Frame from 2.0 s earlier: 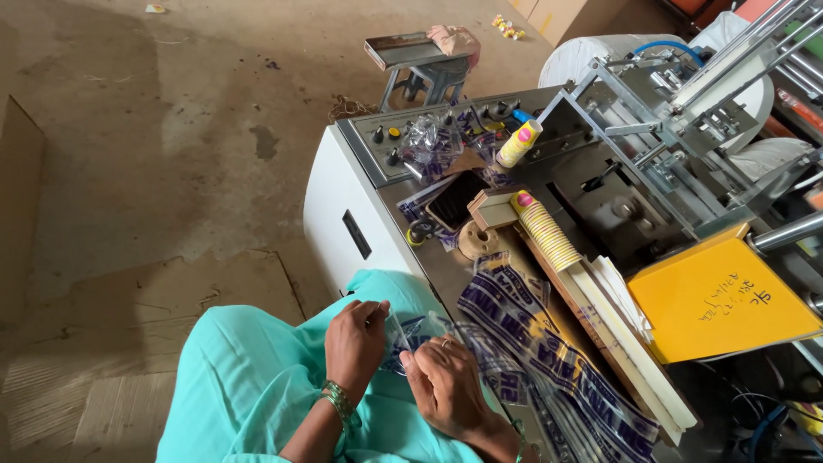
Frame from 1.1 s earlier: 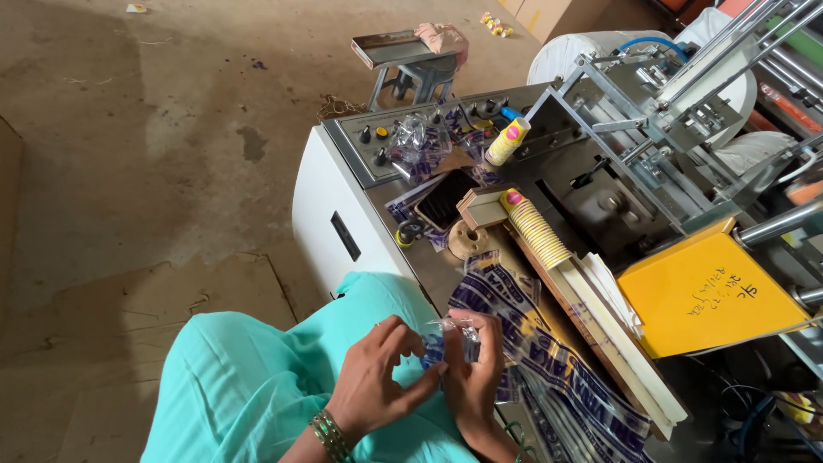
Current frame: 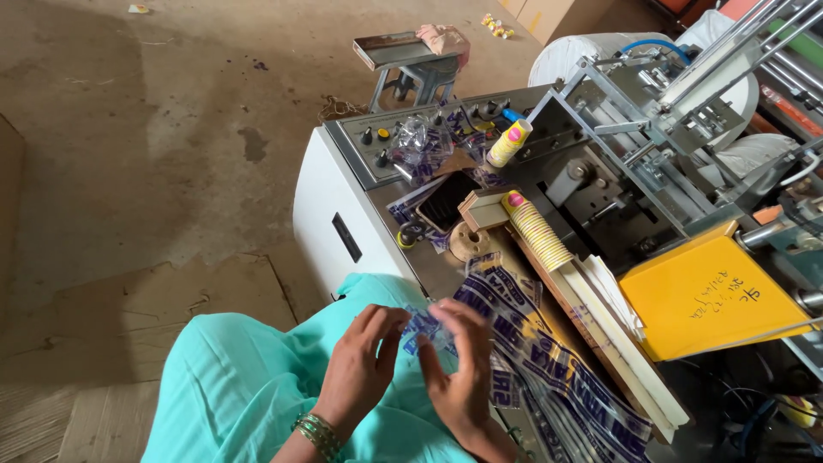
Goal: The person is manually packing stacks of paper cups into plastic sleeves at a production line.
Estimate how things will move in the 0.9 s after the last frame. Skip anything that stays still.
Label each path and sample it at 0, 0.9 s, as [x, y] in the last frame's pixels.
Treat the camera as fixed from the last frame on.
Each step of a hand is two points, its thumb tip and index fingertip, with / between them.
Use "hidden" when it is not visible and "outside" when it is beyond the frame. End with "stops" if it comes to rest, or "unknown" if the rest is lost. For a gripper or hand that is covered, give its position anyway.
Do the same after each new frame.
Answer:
clear plastic sleeve with purple print: [457, 345] [469, 360]
right hand: [428, 333]/[444, 309] [417, 349]/[425, 361]

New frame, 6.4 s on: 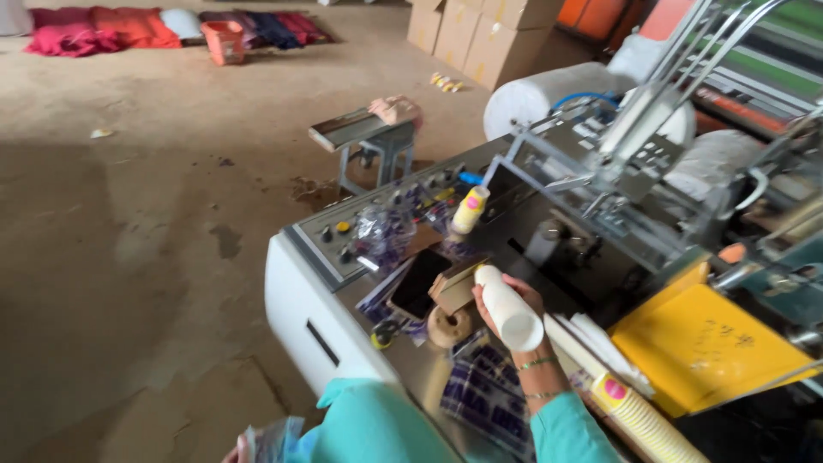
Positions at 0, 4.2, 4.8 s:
clear plastic sleeve with purple print: [276, 444] outside outside
stack of yellow paper cups: [508, 309] outside hidden
left hand: [233, 431]/[249, 431] outside outside
right hand: [511, 279]/[485, 284] outside outside

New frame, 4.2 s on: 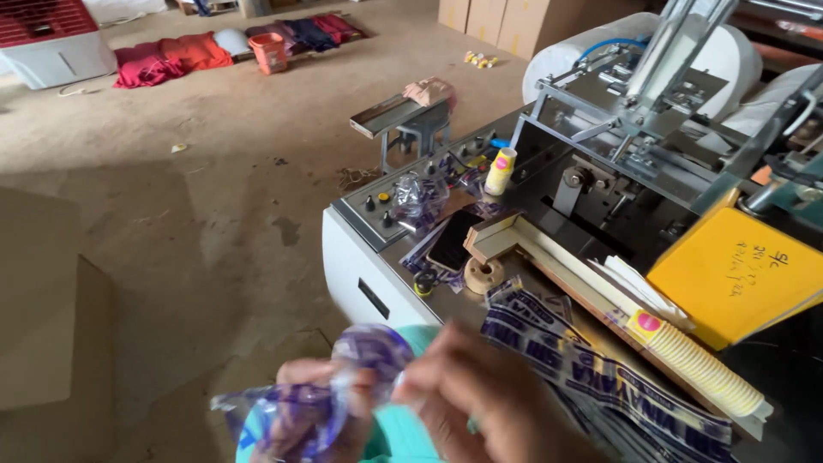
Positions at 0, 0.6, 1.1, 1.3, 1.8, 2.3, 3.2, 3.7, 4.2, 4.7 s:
clear plastic sleeve with purple print: [328, 392] [351, 435] [364, 435] [383, 450] [451, 386] outside hidden hidden hidden hidden
stack of yellow paper cups: [360, 367] hidden hidden hidden [447, 393] outside hidden hidden hidden hidden
stack of yellow paper cups: [694, 363] [694, 363] [694, 363] [694, 363] [694, 363] [694, 363] [694, 363] [710, 371] [539, 246] [539, 246]
left hand: [312, 398]/[344, 380] [353, 388]/[375, 396] [402, 428]/[383, 403] [437, 424]/[416, 433] [433, 457]/[432, 441] [2, 349]/[25, 340] [354, 393]/[363, 393] [364, 400]/[362, 392] [361, 396]/[361, 393] [357, 395]/[357, 390]
right hand: [401, 411]/[402, 399] [420, 424]/[419, 384] [425, 428]/[432, 410] [422, 420]/[420, 414] [467, 295]/[464, 294] [390, 397]/[389, 379] [476, 359]/[479, 347] [744, 404]/[817, 427] [555, 403]/[574, 340] [580, 406]/[606, 367]

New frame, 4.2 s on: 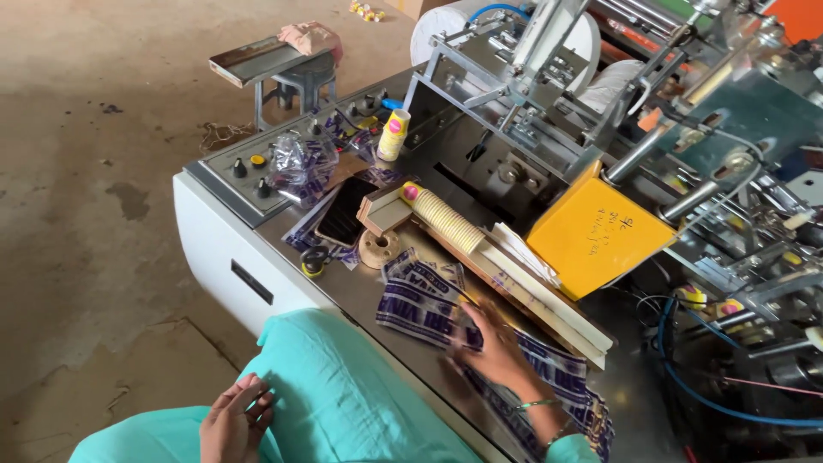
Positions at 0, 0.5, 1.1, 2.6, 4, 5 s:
clear plastic sleeve with purple print: [476, 334] [469, 330] [468, 334] [621, 282] [489, 385] [417, 367]
left hand: [254, 382]/[253, 379] [249, 382]/[249, 377] [248, 383]/[248, 378] [503, 407]/[508, 357] [432, 396]/[475, 339] [304, 398]/[293, 408]
right hand: [449, 356]/[464, 299] [469, 357]/[490, 320] [471, 345]/[480, 347] [676, 270]/[673, 280] [522, 422]/[514, 417] [321, 396]/[317, 393]

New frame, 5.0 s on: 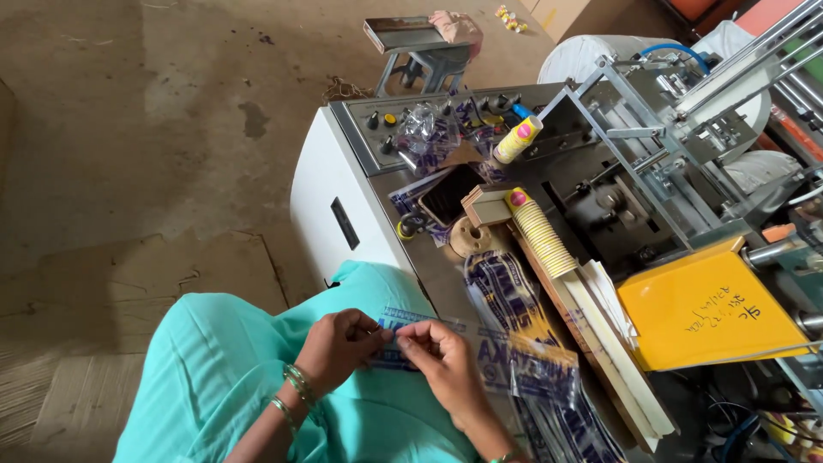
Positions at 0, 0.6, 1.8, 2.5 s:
left hand: [387, 335]/[373, 341] [387, 342]/[382, 330] [401, 358]/[391, 329] [403, 339]/[404, 323]
right hand: [406, 339]/[402, 335] [405, 336]/[402, 334] [401, 342]/[401, 346] [427, 335]/[418, 343]

